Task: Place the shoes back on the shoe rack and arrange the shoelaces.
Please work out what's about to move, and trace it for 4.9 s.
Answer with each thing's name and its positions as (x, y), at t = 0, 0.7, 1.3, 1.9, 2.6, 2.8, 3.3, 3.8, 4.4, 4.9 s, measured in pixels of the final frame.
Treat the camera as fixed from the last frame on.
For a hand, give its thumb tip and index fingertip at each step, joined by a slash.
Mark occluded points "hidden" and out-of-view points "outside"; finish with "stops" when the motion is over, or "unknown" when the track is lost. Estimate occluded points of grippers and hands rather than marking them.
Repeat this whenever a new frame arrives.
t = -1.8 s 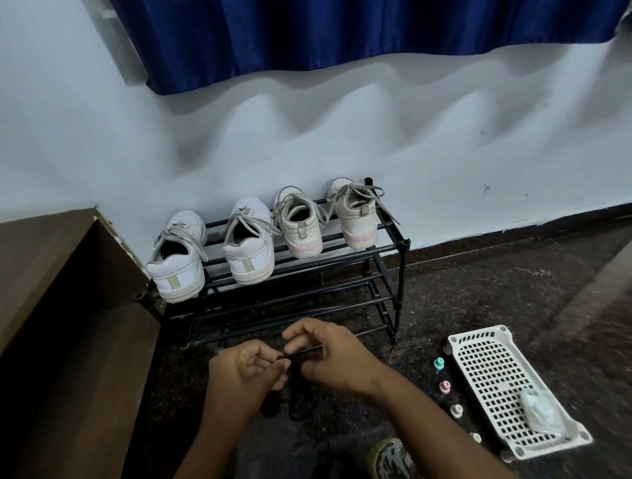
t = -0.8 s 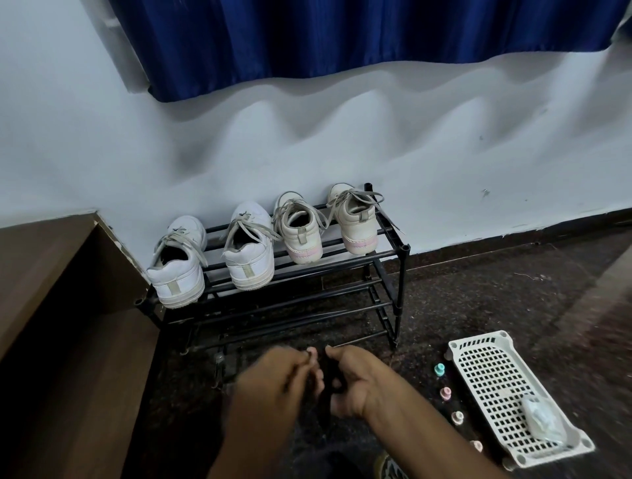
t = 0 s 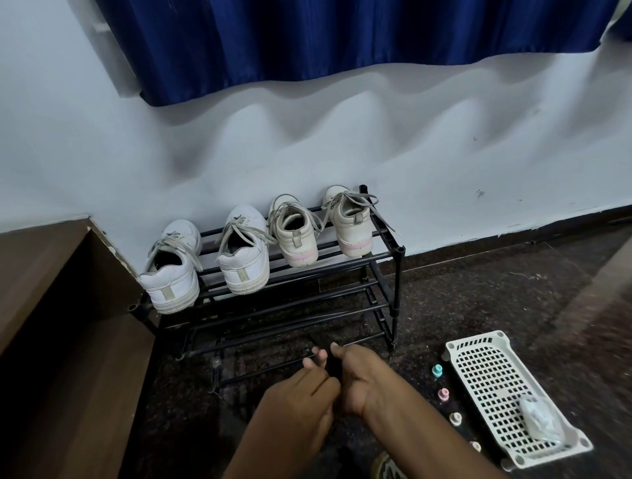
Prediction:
black shoelace: (334, 367) (302, 407) (340, 366) (458, 357) (475, 345) (484, 348) (481, 350) stops
black shoelace: hidden hidden hidden (455, 441) (455, 441) (455, 441) (455, 441) (455, 441) (455, 441) (425, 442)
left hand: (327, 397)/(330, 406) (281, 346)/(321, 357) (321, 349)/(338, 351) (445, 360)/(443, 358) (461, 347)/(463, 339) (473, 352)/(474, 346) (463, 351)/(467, 352) (467, 357)/(468, 352) (400, 432)/(396, 430) (388, 451)/(389, 446)
right hand: (326, 347)/(312, 348) (274, 376)/(273, 376) (353, 359)/(349, 360) (475, 353)/(469, 351) (491, 343)/(489, 338) (495, 345)/(492, 340) (495, 347)/(489, 340) (496, 352)/(489, 343) (423, 403)/(416, 401) (433, 428)/(434, 431)

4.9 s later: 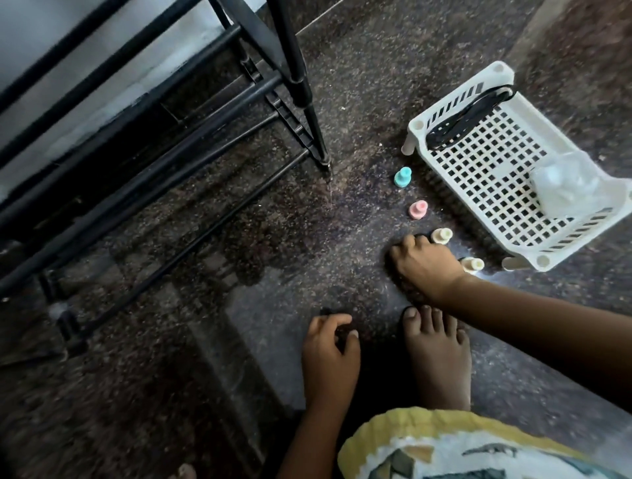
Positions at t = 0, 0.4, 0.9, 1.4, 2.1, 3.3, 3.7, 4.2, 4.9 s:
black shoelace: (403, 281) (363, 278) hidden hidden hidden hidden hidden hidden hidden
left hand: (355, 331)/(356, 320) (325, 315)/(318, 276) unknown
right hand: (412, 263)/(413, 264) (365, 280)/(358, 274) unknown

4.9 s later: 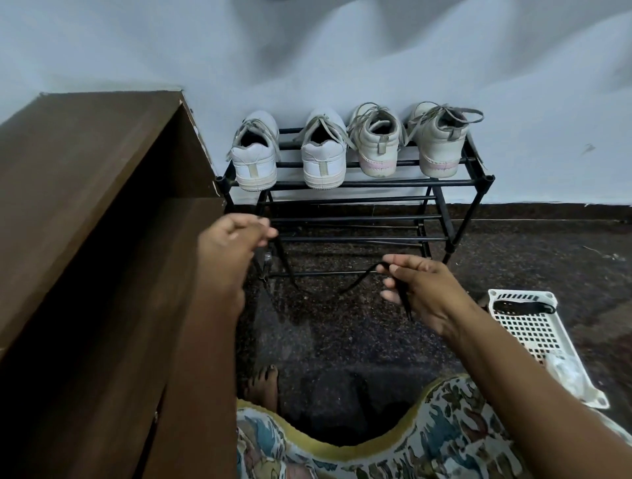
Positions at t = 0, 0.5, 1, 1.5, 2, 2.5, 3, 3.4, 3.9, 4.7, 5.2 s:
black shoelace: (336, 291) (373, 291) (374, 282) (380, 272) (374, 274) (363, 289) (362, 296) (351, 247) (343, 256) (393, 302) (385, 298)
left hand: (267, 224)/(266, 224) (377, 278)/(371, 276) (395, 289)/(372, 280) (400, 279)/(379, 284) (384, 280)/(373, 275) (377, 271)/(367, 262) (358, 253)/(355, 248) (289, 221)/(288, 220) (280, 230)/(277, 228) (389, 300)/(391, 287) (380, 295)/(388, 284)
right hand: (389, 267)/(379, 260) (376, 277)/(372, 255) (373, 282)/(365, 258) (378, 270)/(375, 248) (378, 269)/(383, 249) (374, 265)/(373, 255) (354, 267)/(339, 262) (377, 255)/(359, 254) (394, 266)/(389, 264) (377, 285)/(373, 286) (375, 263)/(347, 279)

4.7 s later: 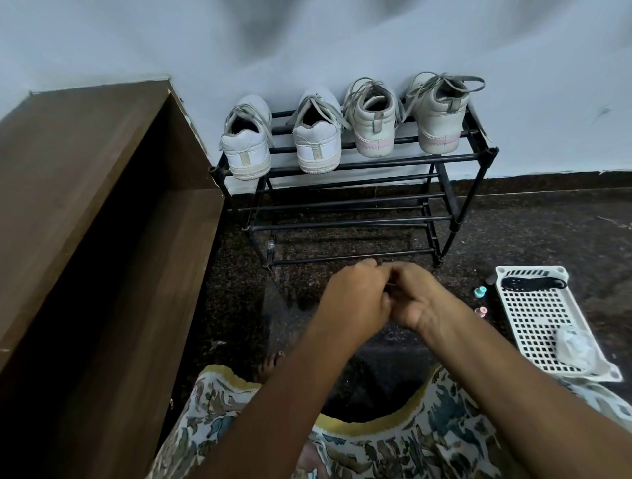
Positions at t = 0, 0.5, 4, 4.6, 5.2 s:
black shoelace: (389, 286) (381, 283) (537, 292) stops
small teal bottle: (480, 291) (480, 291) (480, 291) (480, 290) (520, 297)
small pink bottle: (481, 311) (481, 311) (481, 311) (480, 309) (554, 309)
left hand: (386, 285)/(389, 271) (377, 280)/(385, 268) (454, 297)/(460, 290) (478, 292)/(484, 285) (524, 301)/(522, 292)
right hand: (375, 269)/(371, 270) (371, 248)/(344, 265) (497, 314)/(493, 313) (485, 306)/(481, 307) (557, 307)/(561, 308)

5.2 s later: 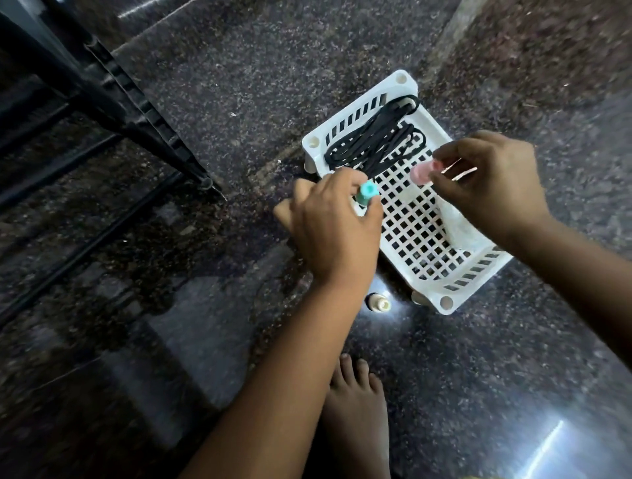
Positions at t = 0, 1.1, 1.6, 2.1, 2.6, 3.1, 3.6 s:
small pink bottle: (425, 172) (409, 171) stops
small cream bottle: (347, 274) (347, 274) (349, 272) (359, 254) (406, 220) (407, 230) (407, 232)
small cream bottle: (379, 302) (379, 302) (377, 298) (390, 278) (428, 212) stops
left hand: (376, 193)/(365, 178) (357, 210)/(341, 196) (350, 277)/(348, 261) (362, 255)/(354, 244) (416, 230)/(404, 216) (414, 236)/(402, 227) (417, 241)/(401, 227)
right hand: (429, 168)/(433, 163) (414, 180)/(414, 156) (397, 322)/(390, 329) (405, 281)/(394, 275) (436, 211)/(439, 199) (434, 212)/(434, 201) (431, 212)/(429, 197)

